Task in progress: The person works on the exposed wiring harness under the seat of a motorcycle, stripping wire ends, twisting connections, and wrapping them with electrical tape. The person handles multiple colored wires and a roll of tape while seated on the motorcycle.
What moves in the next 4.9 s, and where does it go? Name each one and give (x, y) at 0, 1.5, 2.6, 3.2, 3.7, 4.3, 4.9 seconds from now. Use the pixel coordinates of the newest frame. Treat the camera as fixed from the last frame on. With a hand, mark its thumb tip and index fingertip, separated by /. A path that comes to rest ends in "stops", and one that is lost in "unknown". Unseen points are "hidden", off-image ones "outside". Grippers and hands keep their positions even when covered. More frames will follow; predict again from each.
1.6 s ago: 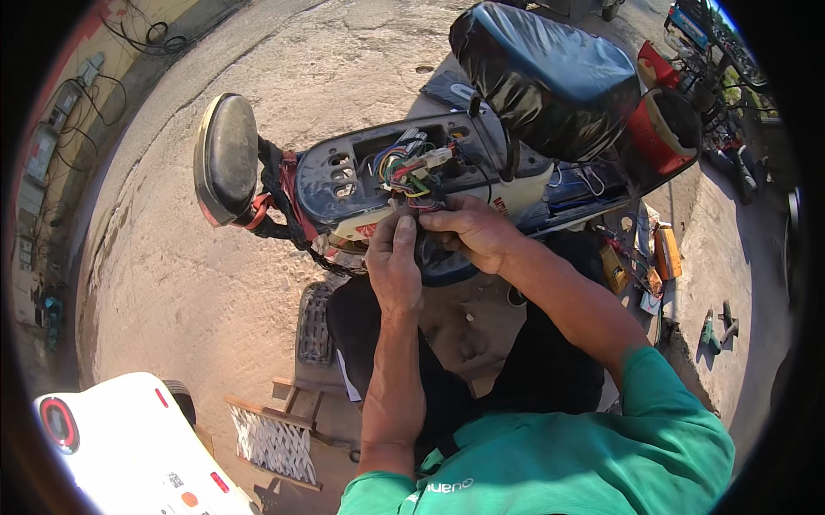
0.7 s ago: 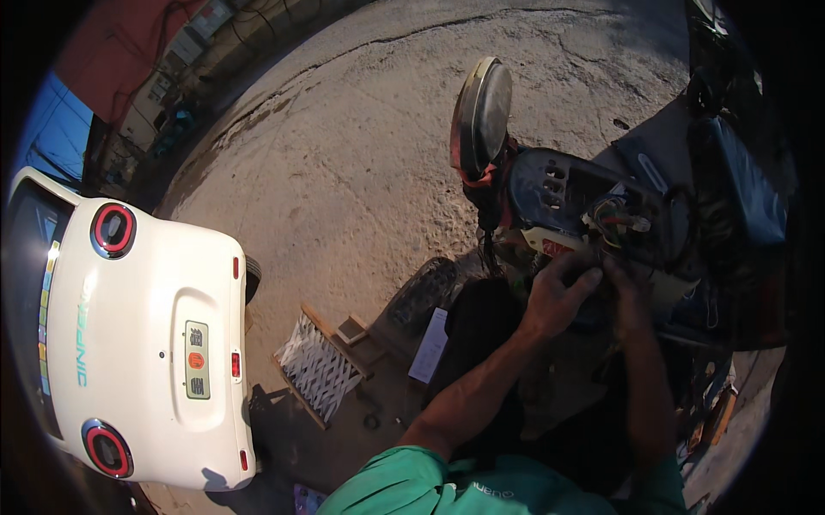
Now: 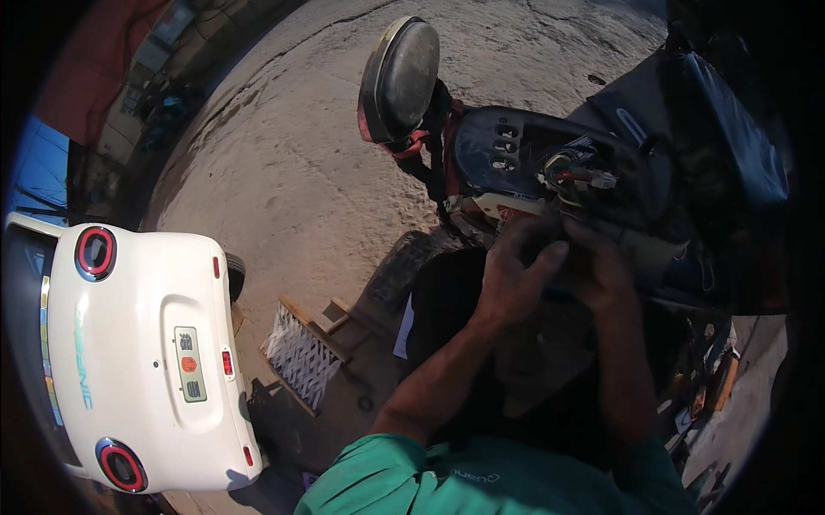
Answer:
bundle of colored wires: (565, 184) (569, 185) (560, 198) stops
left hand: (557, 249)/(548, 223) (552, 248)/(546, 220) (539, 255)/(529, 223) (546, 268)/(535, 229) (542, 262)/(527, 226) (528, 260)/(520, 230) (539, 253)/(524, 224)
right hand: (572, 223)/(556, 204) (570, 224)/(553, 210) (554, 227)/(540, 215) (558, 225)/(545, 221) (563, 224)/(546, 224) (550, 225)/(537, 224) (554, 223)/(539, 211)

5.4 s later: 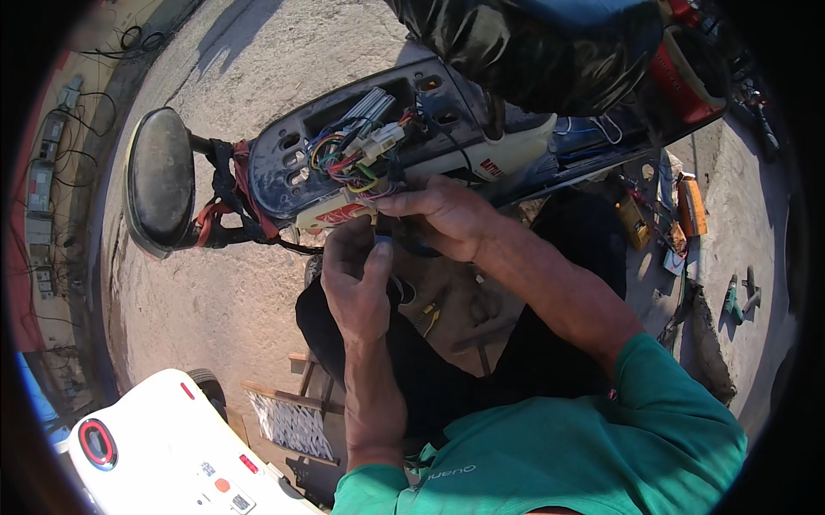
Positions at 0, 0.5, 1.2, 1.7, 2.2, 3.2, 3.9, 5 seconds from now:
roll of dark electrical tape: (382, 239) (382, 246) (388, 242) (404, 249) (399, 260) (390, 269) (381, 271) (381, 282)
large metal scissors: hidden hidden hidden hidden hidden hidden (479, 278) (453, 258)
left hand: (380, 243)/(364, 219) (381, 256)/(369, 223) (388, 243)/(378, 222) (390, 248)/(387, 220) (388, 259)/(385, 233) (386, 287)/(381, 252) (371, 269)/(371, 241) (373, 274)/(366, 259)
right hand: (378, 200)/(362, 194) (386, 198)/(374, 204) (383, 205)/(372, 202) (409, 204)/(408, 200) (477, 316)/(482, 306) (479, 314)/(486, 304) (488, 304)/(494, 286) (447, 300)/(461, 263)

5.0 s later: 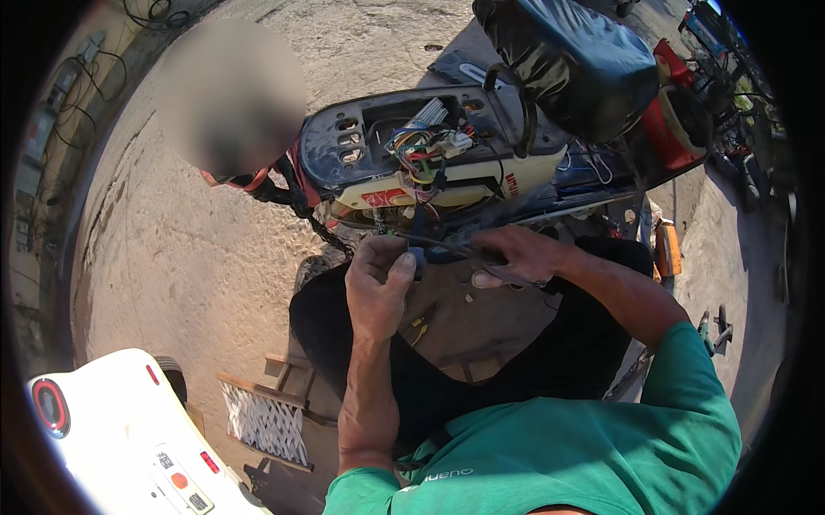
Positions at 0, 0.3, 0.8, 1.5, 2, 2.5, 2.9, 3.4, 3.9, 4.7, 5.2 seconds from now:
roll of dark electrical tape: (415, 261) (413, 263) (410, 278) (338, 152) (347, 149) stops
large metal scissors: (470, 255) (466, 253) (463, 261) (598, 44) (632, 77) stops
left hand: (406, 255)/(400, 242) (405, 256)/(398, 244) (402, 272)/(394, 255) (351, 151)/(339, 140) (383, 189)/(384, 181) (402, 204)/(403, 197) (411, 196)/(411, 194) (407, 199)/(409, 195) (415, 192)/(416, 185) (400, 206)/(401, 202) (402, 211)/(399, 208)
right hand: (470, 285)/(476, 262) (465, 285)/(484, 264) (479, 294)/(491, 270) (614, 45)/(625, 44) (487, 216)/(487, 194) (441, 198)/(436, 164) (441, 205)/(446, 192) (424, 200)/(420, 200) (419, 190)/(406, 187) (426, 206)/(418, 205) (423, 203)/(414, 204)

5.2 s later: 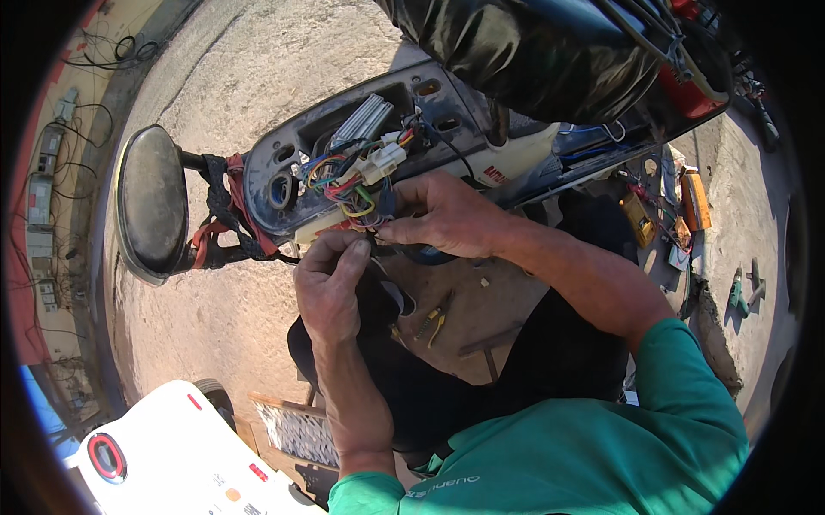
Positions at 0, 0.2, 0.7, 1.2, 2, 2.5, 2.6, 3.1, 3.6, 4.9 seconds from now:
left hand: (360, 244)/(359, 238) (358, 241)/(361, 237) (349, 250)/(365, 235) (356, 260)/(362, 234) (359, 234)/(363, 227) (362, 226)/(369, 221) (366, 228)/(369, 221) (364, 228)/(367, 228) (359, 227)/(363, 230) (361, 226)/(365, 211)
right hand: (380, 232)/(378, 227) (382, 233)/(379, 226) (385, 234)/(380, 233) (383, 235)/(379, 236) (385, 237)/(380, 232) (381, 219)/(376, 223) (382, 218)/(378, 224) (383, 210)/(372, 215) (382, 221)/(380, 211) (385, 234)/(377, 220)

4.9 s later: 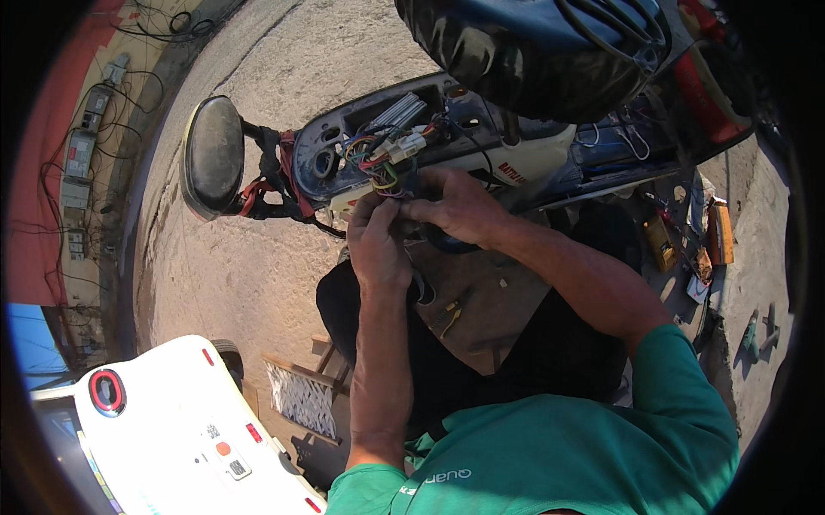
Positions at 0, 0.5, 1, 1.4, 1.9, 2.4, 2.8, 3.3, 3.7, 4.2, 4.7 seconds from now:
left hand: (388, 201)/(394, 189) (387, 210)/(392, 201) (386, 211)/(393, 200) (386, 206)/(398, 193) (388, 212)/(397, 209) (387, 213)/(396, 213) (380, 223)/(387, 217) (391, 218)/(392, 213) (391, 222)/(393, 219) stops
right hand: (407, 210)/(403, 199) (408, 215)/(400, 204) (406, 209)/(404, 219) (405, 206)/(408, 227) (406, 211)/(407, 226) (406, 216)/(398, 199) (403, 218)/(393, 205) stops

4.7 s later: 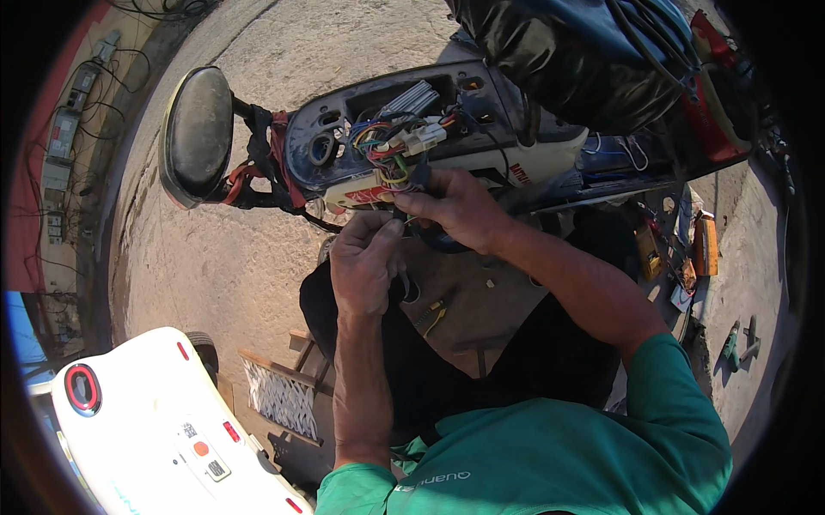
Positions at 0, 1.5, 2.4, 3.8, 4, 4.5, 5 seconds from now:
left hand: (394, 221)/(396, 219) (392, 215)/(394, 215) (391, 235)/(376, 221) (410, 263)/(411, 265) (394, 263)/(399, 264) (389, 205)/(394, 193) (394, 204)/(394, 193)

